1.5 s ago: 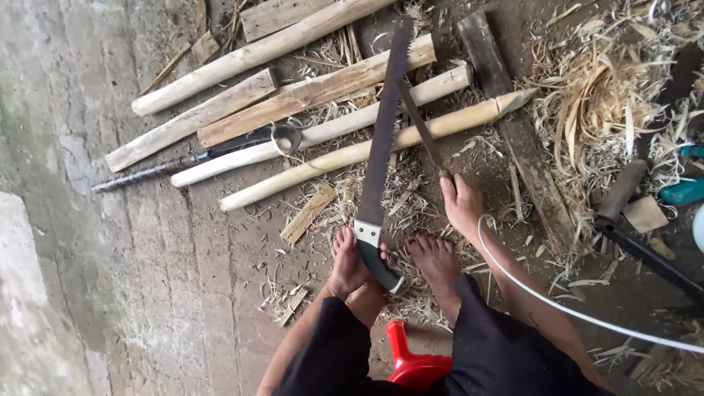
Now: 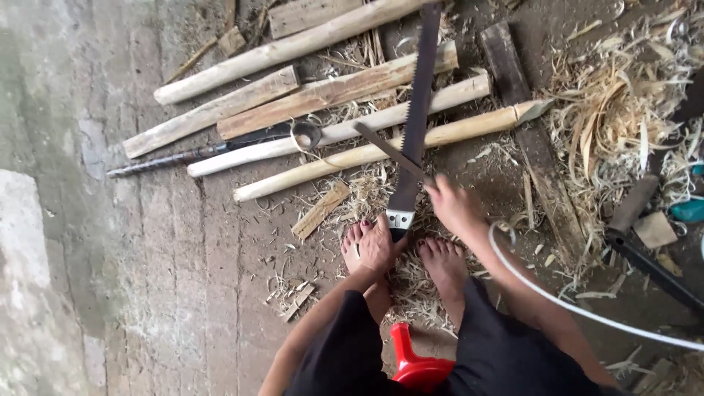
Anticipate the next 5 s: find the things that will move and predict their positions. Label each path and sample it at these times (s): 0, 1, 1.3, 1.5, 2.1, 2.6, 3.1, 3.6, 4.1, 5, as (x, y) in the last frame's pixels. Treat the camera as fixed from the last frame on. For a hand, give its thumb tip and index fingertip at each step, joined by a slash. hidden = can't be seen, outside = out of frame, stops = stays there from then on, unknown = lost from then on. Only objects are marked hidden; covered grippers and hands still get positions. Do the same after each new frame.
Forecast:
hand saw with black handle: (415, 134) (409, 138) (410, 138) (407, 136) (406, 136) (408, 135) (405, 136) (407, 136) (407, 163) (410, 179)
flat metal file: (396, 155) (385, 133) (396, 191) (412, 133) (416, 102) (403, 141) (411, 192) (398, 167) (424, 177) (436, 102)
left hand: (407, 239)/(384, 225) (410, 235)/(381, 223) (410, 234)/(383, 222) (411, 235)/(384, 224) (410, 236)/(380, 223) (411, 236)/(381, 222) (407, 239)/(380, 223) (406, 239)/(378, 225) (396, 261)/(370, 240) (378, 280)/(357, 263)
right hand: (421, 190)/(432, 183) (418, 172)/(428, 172) (433, 231)/(444, 229) (436, 174)/(444, 174) (435, 148)/(449, 149) (431, 180)/(439, 175) (432, 224)/(442, 213) (427, 211)/(439, 202) (450, 225)/(460, 227) (454, 157)/(460, 157)

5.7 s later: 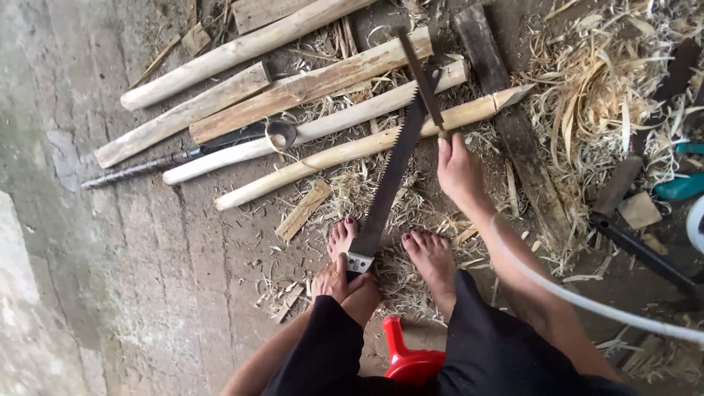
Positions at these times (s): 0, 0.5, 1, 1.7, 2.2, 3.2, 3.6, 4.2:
hand saw with black handle: (393, 178) (389, 175) (361, 171) (371, 174) (370, 185) (378, 134) (389, 139) (387, 134)
flat metal file: (424, 85) (398, 210) (416, 70) (409, 154) (372, 215) (396, 94) (386, 199) (382, 197)
left hand: (367, 279)/(344, 265) (365, 277)/(343, 256) (316, 246)/(332, 273) (325, 253)/(328, 256) (322, 258)/(325, 262) (351, 221)/(348, 220) (363, 225)/(347, 224) (361, 222)/(346, 220)
right hand: (444, 144)/(444, 149) (448, 241)/(440, 239) (439, 135)/(441, 145) (427, 192)/(433, 203) (411, 229)/(424, 228) (420, 152)/(426, 164) (411, 236)/(422, 226) (401, 230)/(417, 235)

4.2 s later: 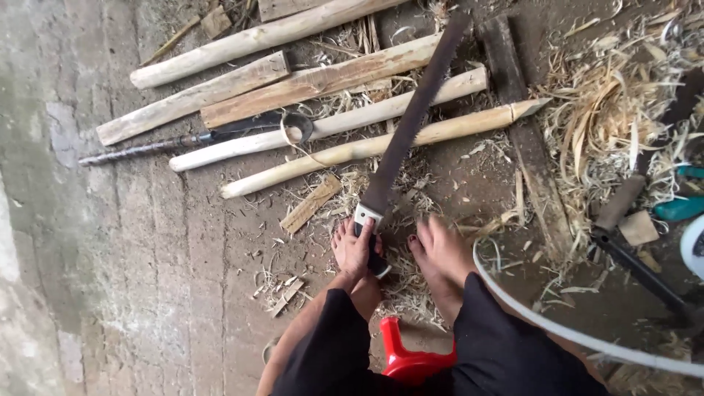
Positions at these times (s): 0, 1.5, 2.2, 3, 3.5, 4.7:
flat metal file: (398, 196) (432, 103) (439, 83) (403, 171) (413, 126) (414, 98)
left hand: (373, 219)/(356, 216) (372, 219)/(356, 216) (373, 220)/(358, 217) (372, 221)/(357, 216) (372, 220)/(356, 217) (415, 222)/(410, 222)
right hand: (415, 229)/(430, 235) (445, 161)/(444, 166) (445, 144)/(445, 148) (422, 211)/(433, 205) (429, 162)/(437, 166) (441, 152)/(443, 160)

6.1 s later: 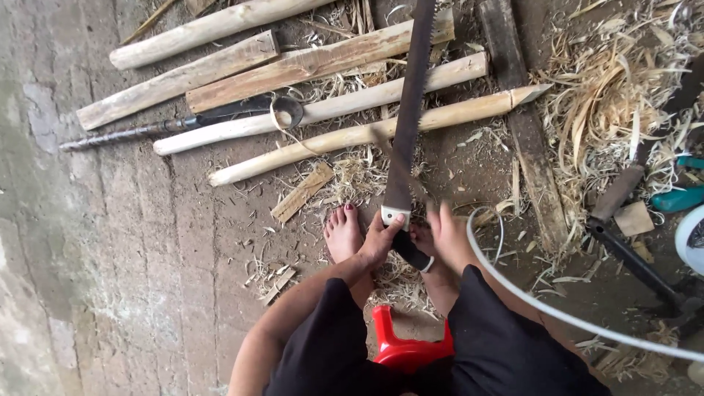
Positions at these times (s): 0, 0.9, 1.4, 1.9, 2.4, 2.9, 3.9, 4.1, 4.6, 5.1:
hand saw with black handle: (407, 128) (406, 132) (404, 131) (407, 133) (408, 169) (408, 166) (402, 166) (398, 167) (418, 151) (425, 147)
flat metal file: (400, 168) (416, 84) (411, 153) (401, 203) (428, 86) (439, 93) (396, 193) (421, 167) (440, 94) (410, 200)
left hand: (413, 213)/(405, 217) (408, 213)/(399, 215) (404, 212)/(396, 215) (404, 207)/(398, 212) (399, 249)/(394, 241) (402, 245)/(383, 229) (394, 249)/(351, 210) (365, 221)/(349, 209) (390, 253)/(372, 217) (397, 250)/(367, 222)
right hand: (428, 214)/(438, 207) (431, 143)/(433, 151) (434, 204)/(442, 198) (435, 245)/(443, 234) (442, 148)/(443, 158) (451, 155)/(452, 162) (432, 243)/(438, 233) (438, 224)/(445, 218) (454, 163)/(452, 172) (435, 245)/(446, 232)

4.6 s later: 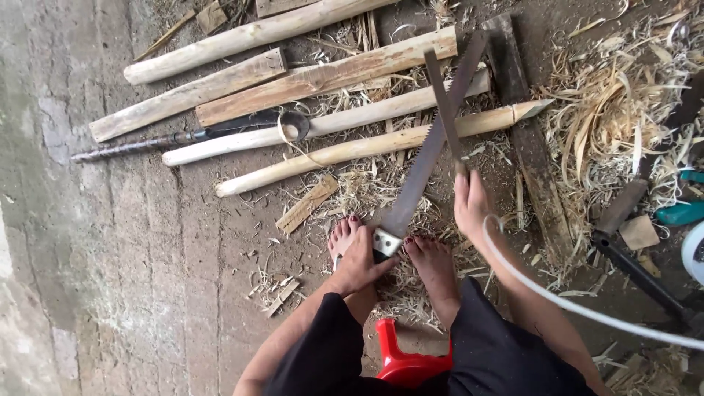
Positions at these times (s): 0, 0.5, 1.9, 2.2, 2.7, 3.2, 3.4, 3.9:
hand saw with black handle: (424, 165) (430, 161) (420, 156) (396, 147) stops
flat metal file: (444, 110) (415, 212) (419, 207) (421, 118) (412, 95) (404, 145) (402, 130) (400, 112)
left hand: (396, 265)/(377, 229) (403, 262)/(373, 234) (396, 251)/(370, 224) (393, 241)/(367, 220) (393, 245)/(366, 227) stops
right hand: (458, 177)/(457, 185) (440, 257)/(451, 245) (414, 256)/(412, 246) (433, 172)/(445, 180) (425, 154)/(434, 160) (427, 206)/(435, 203) (423, 180)/(430, 175) (422, 172)/(425, 177)

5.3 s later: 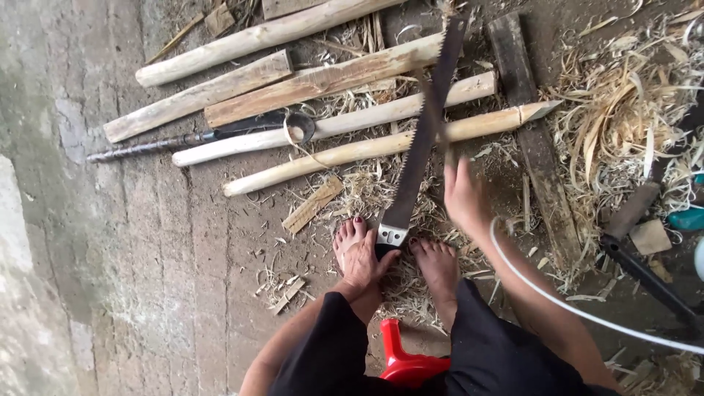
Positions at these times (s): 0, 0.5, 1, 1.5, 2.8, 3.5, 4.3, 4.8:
hand saw with black handle: (418, 154) (419, 154) (416, 153) (419, 151) (418, 152) (418, 152) (413, 168) (405, 177)
flat metal file: (433, 108) (446, 95) (420, 172) (396, 217) (395, 215) (388, 225) (424, 160) (462, 129)
left hand: (400, 247)/(374, 220) (400, 250)/(374, 223) (396, 249)/(371, 222) (397, 251)/(370, 235) (396, 249)/(370, 224) (396, 245)/(370, 219) (392, 257)/(359, 215) (375, 260)/(375, 240)
right hand: (447, 165)/(455, 164) (449, 167)/(453, 174) (434, 212)/(443, 203) (457, 275)/(427, 258) (437, 258)/(441, 245) (430, 261)/(439, 246) (443, 212)/(453, 207) (429, 230)/(431, 228)

